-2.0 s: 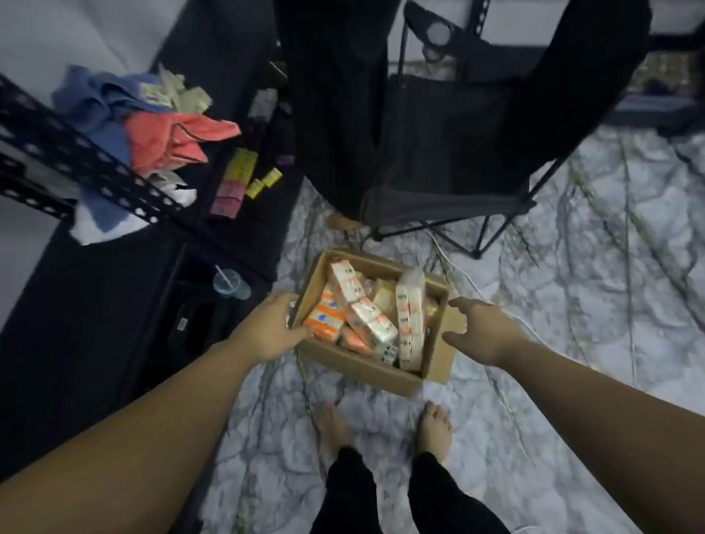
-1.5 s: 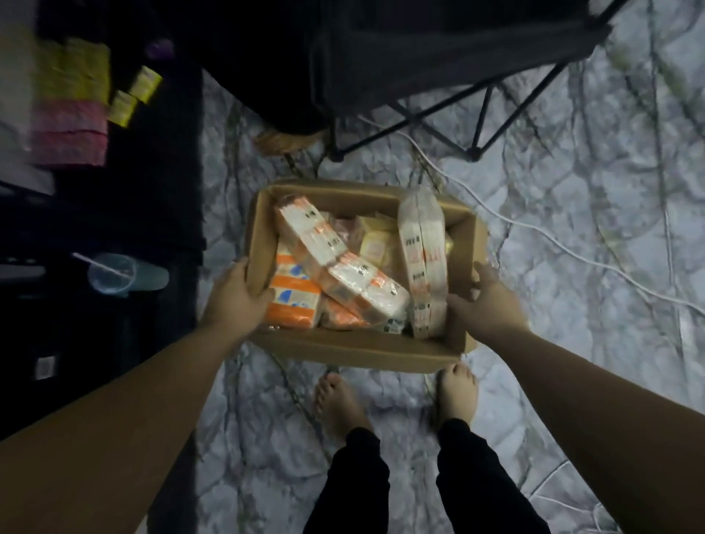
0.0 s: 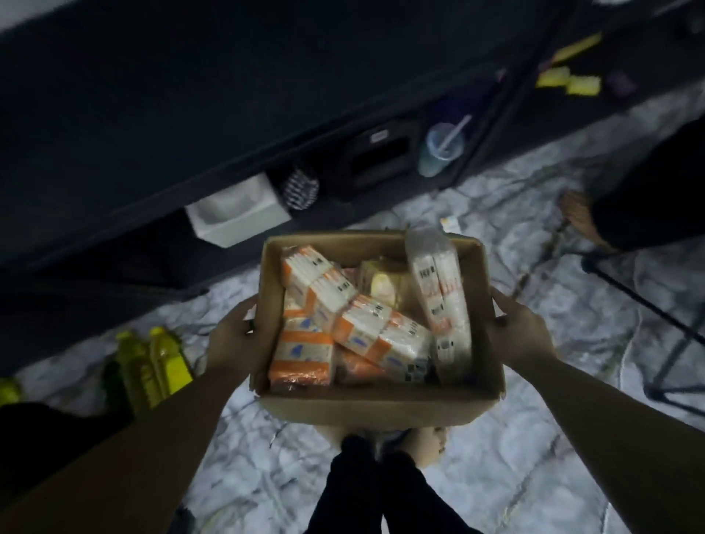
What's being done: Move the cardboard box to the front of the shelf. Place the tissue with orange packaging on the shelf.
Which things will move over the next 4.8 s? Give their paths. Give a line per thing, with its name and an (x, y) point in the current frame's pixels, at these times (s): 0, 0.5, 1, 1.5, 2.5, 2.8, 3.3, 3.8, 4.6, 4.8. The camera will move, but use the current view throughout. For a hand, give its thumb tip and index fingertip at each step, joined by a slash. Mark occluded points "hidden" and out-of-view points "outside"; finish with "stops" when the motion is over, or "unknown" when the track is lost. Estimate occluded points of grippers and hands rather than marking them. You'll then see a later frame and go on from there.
open cardboard box: (378, 327) (313, 321) (319, 324) (325, 330) (325, 330) (325, 330) hidden hidden hidden hidden
orange and white tissue pack: (351, 316) (351, 316) (351, 316) (283, 330) outside hidden hidden hidden hidden hidden
orange and white tissue pack: (439, 303) (439, 303) (439, 303) (332, 297) (60, 253) hidden hidden hidden hidden hidden
left hand: (270, 320)/(262, 300) (206, 343)/(201, 331) (218, 353)/(207, 343) (271, 313)/(227, 320) outside unknown
right hand: (488, 313)/(482, 286) (393, 285)/(387, 262) (383, 294)/(383, 271) (318, 292)/(339, 252) (120, 217)/(175, 44) unknown

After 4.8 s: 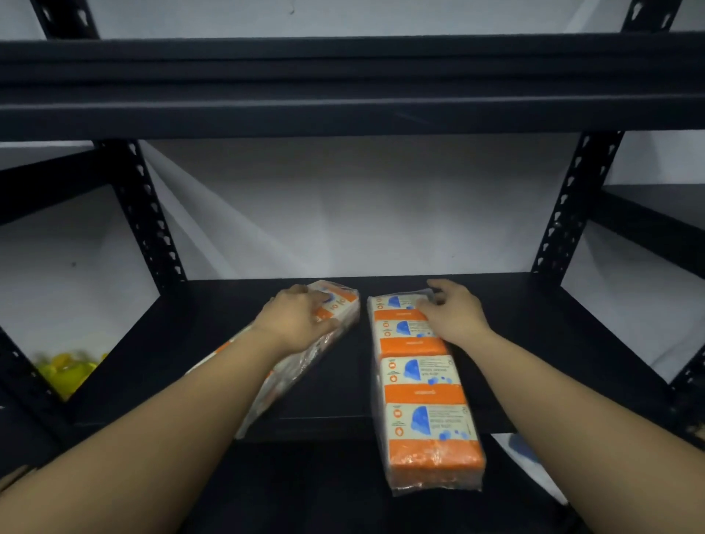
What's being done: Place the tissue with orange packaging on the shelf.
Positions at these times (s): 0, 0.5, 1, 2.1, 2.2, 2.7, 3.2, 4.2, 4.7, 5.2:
orange and white tissue pack: (289, 358) (270, 331) stops
orange and white tissue pack: (423, 385) (426, 385) (458, 354) (486, 353) (485, 352) (501, 350) (503, 348) (554, 319) (562, 304) (565, 301)
left hand: (339, 319)/(328, 294) (413, 370)/(425, 330) (466, 334)/(449, 304) (419, 339)/(432, 308) (415, 330)/(425, 307) (427, 322)/(435, 306) (428, 319)/(437, 303) (461, 331)/(446, 304) stops
right hand: (418, 299)/(429, 278) (447, 318)/(464, 296) (490, 353)/(504, 316) (519, 406)/(518, 332) (530, 404)/(520, 334) (547, 402)/(543, 340) (490, 374)/(489, 307) (527, 319)/(532, 286) (540, 303)/(551, 277) (529, 302)/(550, 278)

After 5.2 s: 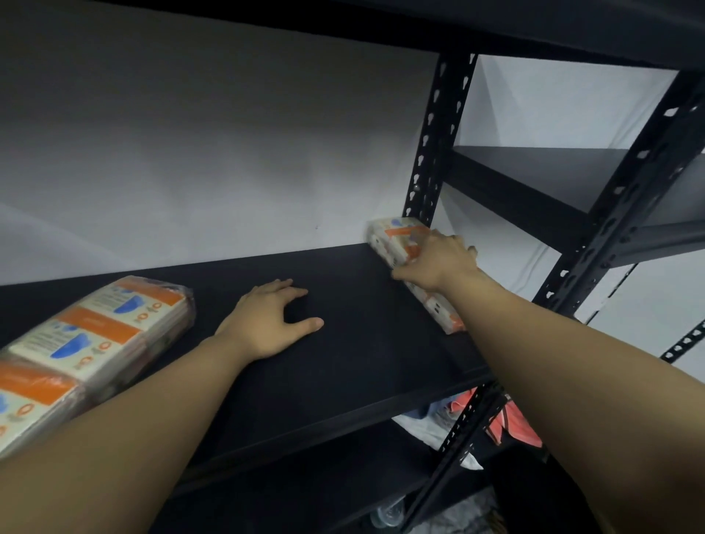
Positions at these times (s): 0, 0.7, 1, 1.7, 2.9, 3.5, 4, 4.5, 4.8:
orange and white tissue pack: (68, 361) (89, 390) (177, 344) (283, 334) (286, 338) (286, 341) (305, 293) (421, 231) (453, 231)
left hand: (322, 320)/(308, 288) (169, 343)/(116, 296) (266, 355)/(251, 286) (258, 386)/(253, 322) (188, 385)/(193, 326) (169, 396)/(183, 328) (185, 305)/(201, 256) (339, 206)/(337, 203) (378, 197)/(376, 195)
right hand: (392, 274)/(412, 245) (320, 341)/(337, 308) (325, 344)/(343, 291) (332, 360)/(331, 283) (353, 365)/(349, 313) (371, 363)/(361, 307) (404, 327)/(410, 278) (472, 279)/(493, 247) (483, 279)/(508, 252)

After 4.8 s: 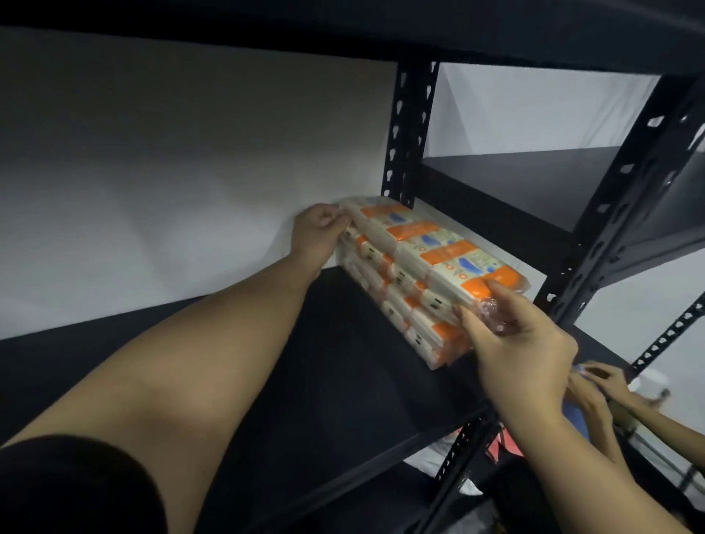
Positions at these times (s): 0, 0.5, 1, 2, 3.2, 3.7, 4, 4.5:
orange and white tissue pack: (427, 255) (427, 262) (424, 262) (413, 264) stops
left hand: (346, 219)/(343, 216) (350, 220)/(343, 223) (404, 261)/(372, 234) (353, 349)/(317, 299) outside outside outside outside
right hand: (464, 310)/(490, 279) (444, 324)/(480, 280) (448, 329)/(478, 293) (433, 414)/(459, 361) outside outside outside outside

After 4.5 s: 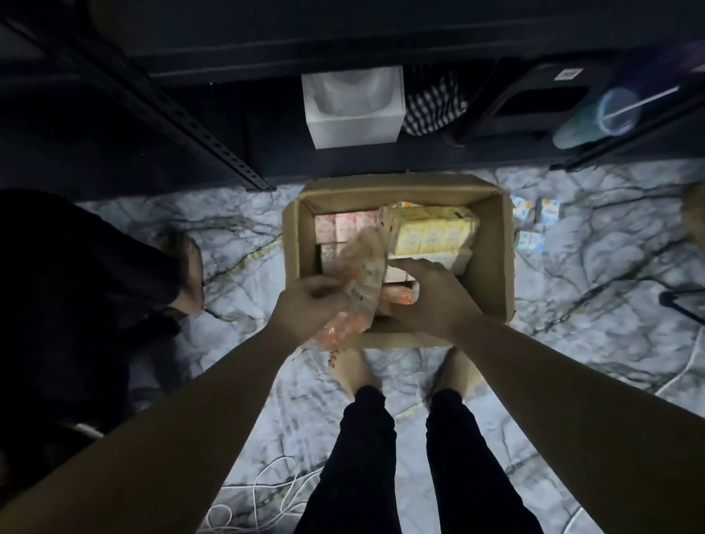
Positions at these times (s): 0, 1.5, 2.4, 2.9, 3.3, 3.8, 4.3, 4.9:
orange and white tissue pack: (355, 288) (463, 270) outside hidden hidden hidden hidden hidden
orange and white tissue pack: (397, 296) (394, 300) (447, 289) hidden hidden hidden hidden hidden
left hand: (349, 303)/(348, 286) (395, 316)/(390, 284) (401, 314)/(397, 198) unknown
right hand: (386, 308)/(388, 262) (454, 274)/(480, 255) outside unknown

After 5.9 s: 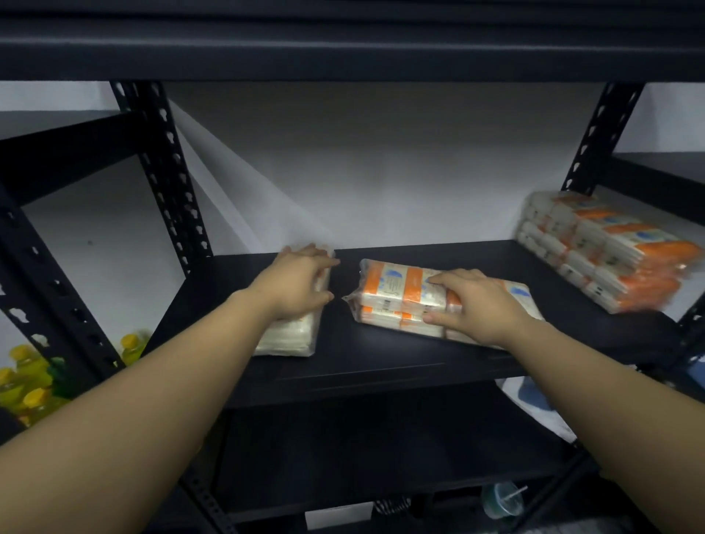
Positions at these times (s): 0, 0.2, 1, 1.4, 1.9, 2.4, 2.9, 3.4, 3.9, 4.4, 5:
orange and white tissue pack: (446, 303) (446, 302) (452, 301) (442, 302) (443, 304) (442, 305) (460, 284) (561, 221) (626, 200) (632, 205) (628, 201)
orange and white tissue pack: (295, 308) (279, 285) (279, 285) (279, 285) (279, 285) (279, 285) (279, 285) (279, 285) (279, 285) hidden hidden
left hand: (335, 295)/(338, 255) (385, 307)/(386, 254) (421, 328)/(431, 267) (413, 321)/(414, 271) (375, 314)/(377, 277) (370, 316)/(377, 283) (382, 290)/(386, 261) (462, 215)/(456, 206) (537, 181)/(530, 175) (551, 180)/(543, 177) (560, 190)/(556, 192)
right hand: (422, 318)/(427, 279) (438, 324)/(436, 274) (472, 329)/(451, 279) (475, 333)/(472, 282) (497, 336)/(499, 293) (502, 332)/(510, 298) (529, 310)/(540, 281) (647, 250)/(666, 227) (692, 231)/outside (675, 242)/(699, 223) (661, 240)/(684, 220)

